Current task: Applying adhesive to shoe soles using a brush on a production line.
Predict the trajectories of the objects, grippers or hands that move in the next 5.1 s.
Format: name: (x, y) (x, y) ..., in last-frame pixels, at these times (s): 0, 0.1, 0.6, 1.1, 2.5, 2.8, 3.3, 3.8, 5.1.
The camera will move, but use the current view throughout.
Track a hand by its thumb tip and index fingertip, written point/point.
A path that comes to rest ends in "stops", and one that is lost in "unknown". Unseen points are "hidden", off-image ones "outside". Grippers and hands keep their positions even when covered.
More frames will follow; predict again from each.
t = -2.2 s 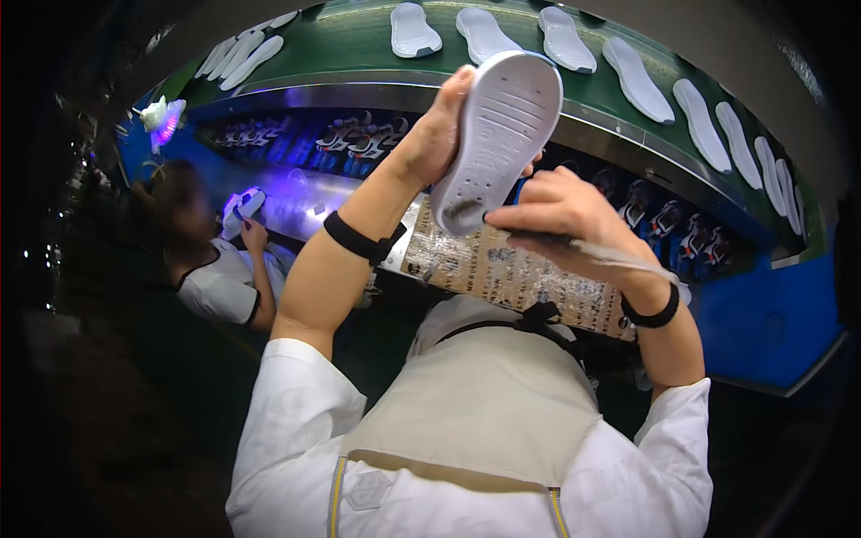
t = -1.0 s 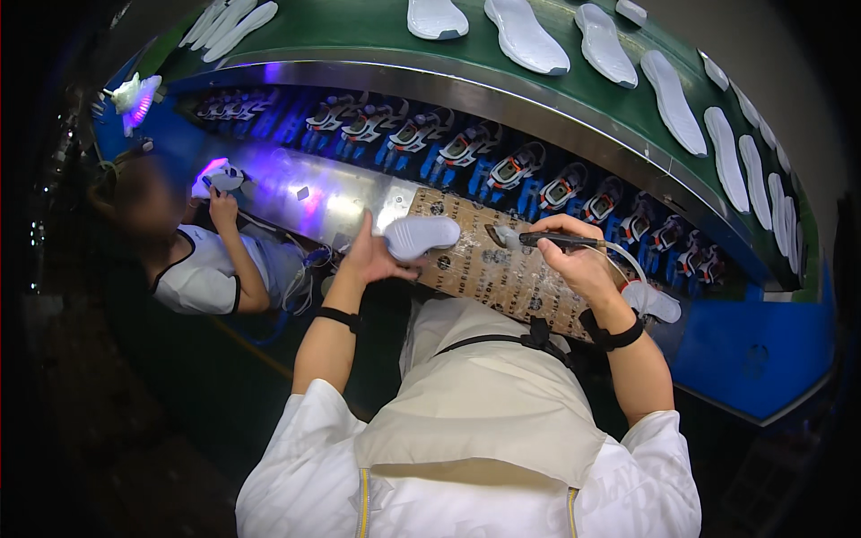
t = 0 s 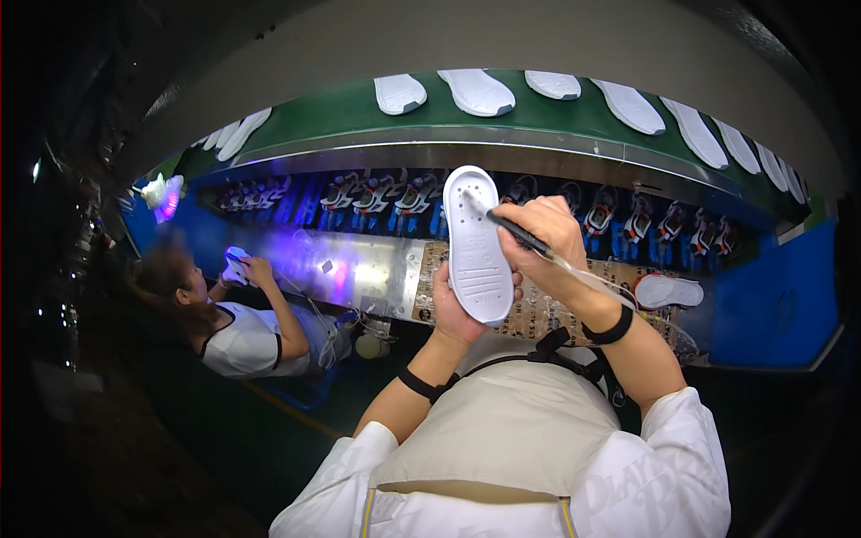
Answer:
black glue brush with feed tube: (511, 229) (493, 244) (493, 263) (486, 318) (504, 285) (517, 262) (532, 253) (523, 235) (489, 232)
white shoe sole: (476, 245) (478, 249) (450, 235) (429, 217) (436, 222) (345, 113) hidden hidden (354, 102)
white shoe sole: (243, 134) (243, 134) (243, 134) (243, 134) (243, 134) (243, 134) hidden hidden (465, 273)
left hand: (445, 257)/(494, 239) (445, 258)/(489, 239) (417, 248)/(455, 222) (400, 229)/(455, 206) (394, 209)/(445, 209) (315, 122)/(365, 106) (245, 147)/(240, 146) (232, 173)/(226, 174) (406, 237)/(458, 216)
right hand: (502, 237)/(499, 217) (491, 245)/(480, 227) (472, 269)/(460, 250) (482, 337)/(459, 326) (503, 303)/(483, 282) (510, 274)/(499, 255) (526, 265)/(520, 250) (513, 243)/(511, 233) (478, 256)/(466, 235)

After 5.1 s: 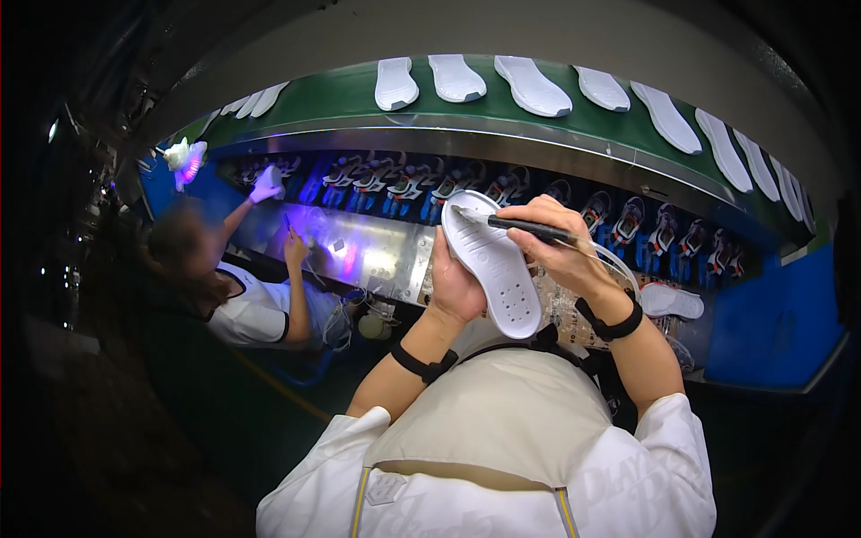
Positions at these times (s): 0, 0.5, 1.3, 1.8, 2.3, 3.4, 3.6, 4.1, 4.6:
black glue brush with feed tube: (522, 226) (507, 272) (514, 295) (526, 278) (525, 261) (483, 285) (490, 234) (467, 278) (469, 265)
white shoe sole: (491, 264) (436, 243) (466, 179) (501, 202) (462, 214) (464, 234) (456, 235) (447, 227) (439, 216)
left hand: (436, 222)/(489, 206) (381, 206)/(450, 192) (400, 112)/(495, 132) (526, 127)/(539, 174) (470, 148)/(493, 180) (442, 243)/(478, 229) (433, 240)/(469, 224) (426, 238)/(462, 217) (409, 226)/(447, 202)
right hand: (508, 248)/(499, 226) (486, 292)/(471, 272) (507, 305)/(476, 284) (519, 283)/(488, 267) (509, 271)/(488, 254) (474, 286)/(467, 272) (479, 236)/(472, 217) (449, 273)/(431, 255) (460, 261)/(447, 237)

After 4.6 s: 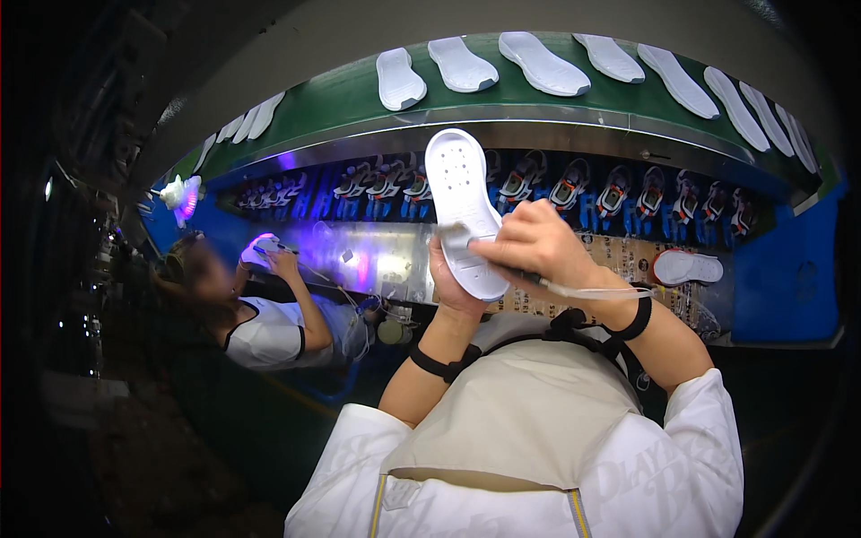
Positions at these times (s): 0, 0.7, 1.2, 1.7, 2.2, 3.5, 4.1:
black glue brush with feed tube: (509, 265) (513, 295) (519, 284) (532, 248) (546, 234) (542, 209) (506, 223)
white shoe sole: (465, 215) (443, 178) (487, 194) (373, 108) hidden (359, 93) (359, 93)
white shoe sole: (265, 116) (265, 116) (265, 116) (265, 116) hidden (447, 261) (472, 256)
left hand: (434, 230)/(470, 199) (393, 189)/(461, 163) (442, 181)/(487, 190) (332, 102)/(374, 78) (282, 124)/(287, 126) (412, 233)/(469, 216) (428, 225)/(473, 204)
right hand: (498, 262)/(482, 238) (514, 319)/(481, 301) (517, 303)/(484, 287) (524, 268)/(504, 246) (541, 245)/(534, 230) (537, 216)/(532, 210) (493, 238)/(482, 219)

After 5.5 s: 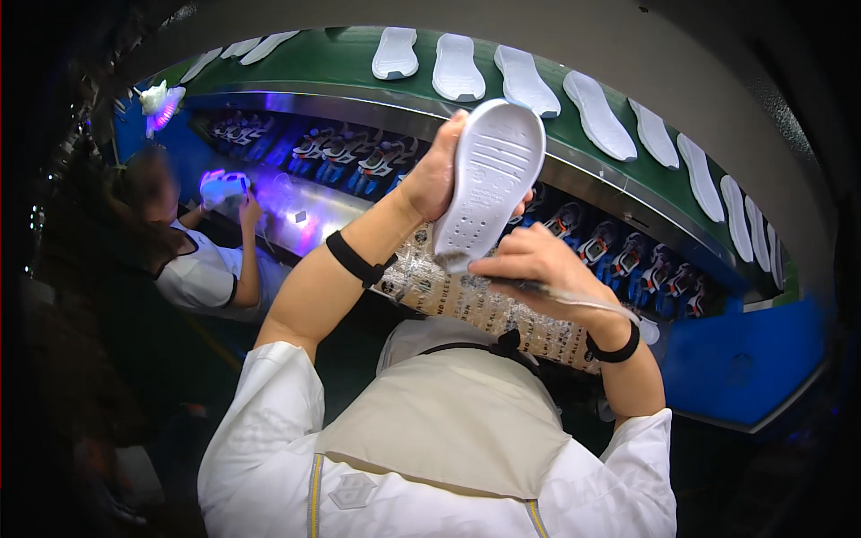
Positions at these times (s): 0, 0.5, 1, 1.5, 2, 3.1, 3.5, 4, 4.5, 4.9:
black glue brush with feed tube: (511, 280) (517, 274) (475, 292) (488, 270) (503, 268) (494, 243) (457, 281) (450, 220) (433, 238) (428, 265)
white shoe sole: (490, 182) (516, 205) (428, 179) (465, 161) (489, 204) (442, 257) (445, 214) (437, 218) (422, 210) (397, 186)
left hand: (450, 101)/(529, 146) (550, 155)/(543, 190) (362, 144)/(434, 133) (392, 117)/(487, 145) (531, 160)/(514, 206) (427, 263)/(459, 268) (425, 231)/(462, 222) (410, 224)/(456, 220) (395, 219)/(434, 204) (374, 203)/(420, 185)
right hand: (496, 294)/(477, 272) (507, 279)/(493, 256) (455, 287)/(446, 262) (469, 283)/(462, 259) (491, 278)/(477, 252) (482, 243)/(481, 239) (449, 277)/(449, 268) (449, 221)/(442, 201) (426, 240)/(418, 218) (413, 285)/(398, 264)

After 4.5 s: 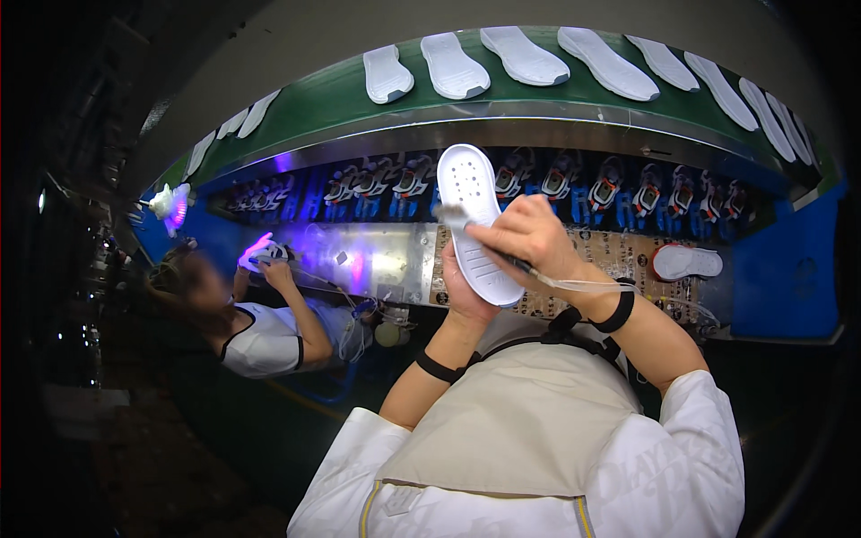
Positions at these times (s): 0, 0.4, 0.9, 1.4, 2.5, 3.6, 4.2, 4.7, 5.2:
black glue brush with feed tube: (495, 246) (500, 277) (509, 304) (521, 294) (528, 258) (527, 226) (559, 216) (549, 222) (520, 209)
white shoe sole: (478, 225) (448, 211) (428, 184) (477, 179) (353, 129) hidden hidden hidden hidden
white shoe sole: (258, 113) (258, 113) (258, 113) (258, 113) (258, 113) hidden (345, 209) (492, 254) (492, 246)
left hand: (449, 236)/(483, 209) (423, 229)/(463, 196) (388, 200)/(453, 169) (413, 176)/(486, 176) (314, 130)/(363, 101) (245, 162)/(240, 168) (304, 179)/(325, 177) (437, 222)/(502, 212) (440, 213)/(489, 192)
right hand: (488, 250)/(473, 232) (491, 301)/(469, 285) (511, 328)/(481, 314) (518, 311)/(486, 299) (520, 274)/(503, 254) (518, 235)/(517, 216) (544, 221)/(539, 210) (539, 226)/(528, 215) (508, 225)/(497, 205)

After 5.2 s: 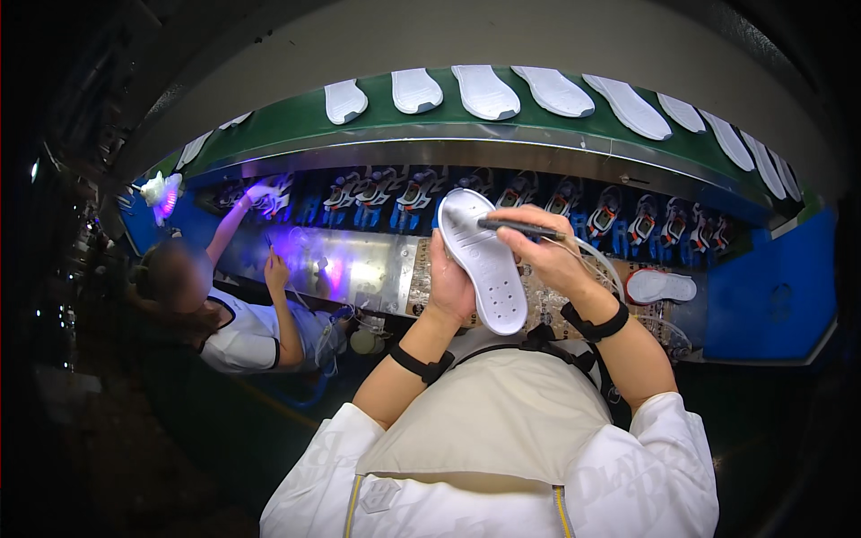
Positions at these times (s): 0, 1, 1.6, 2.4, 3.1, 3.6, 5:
black glue brush with feed tube: (511, 226) (486, 308) (499, 257) (502, 255) (506, 250) (500, 243) (471, 194)
white shoe sole: (482, 261) (415, 216) (437, 178) (442, 224) (403, 248) (461, 268) (416, 220)
left hand: (432, 226)/(480, 209) (364, 188)/(431, 170) (379, 123)/(470, 132) (476, 149)/(485, 185) (366, 231)/(414, 222) (444, 280)/(478, 275) (411, 228)/(450, 207)
right hand: (499, 241)/(490, 221) (485, 308)/(461, 288) (489, 279)/(467, 257) (502, 271)/(480, 258) (501, 259)/(491, 249) (490, 246)/(491, 243) (457, 215)/(445, 195)

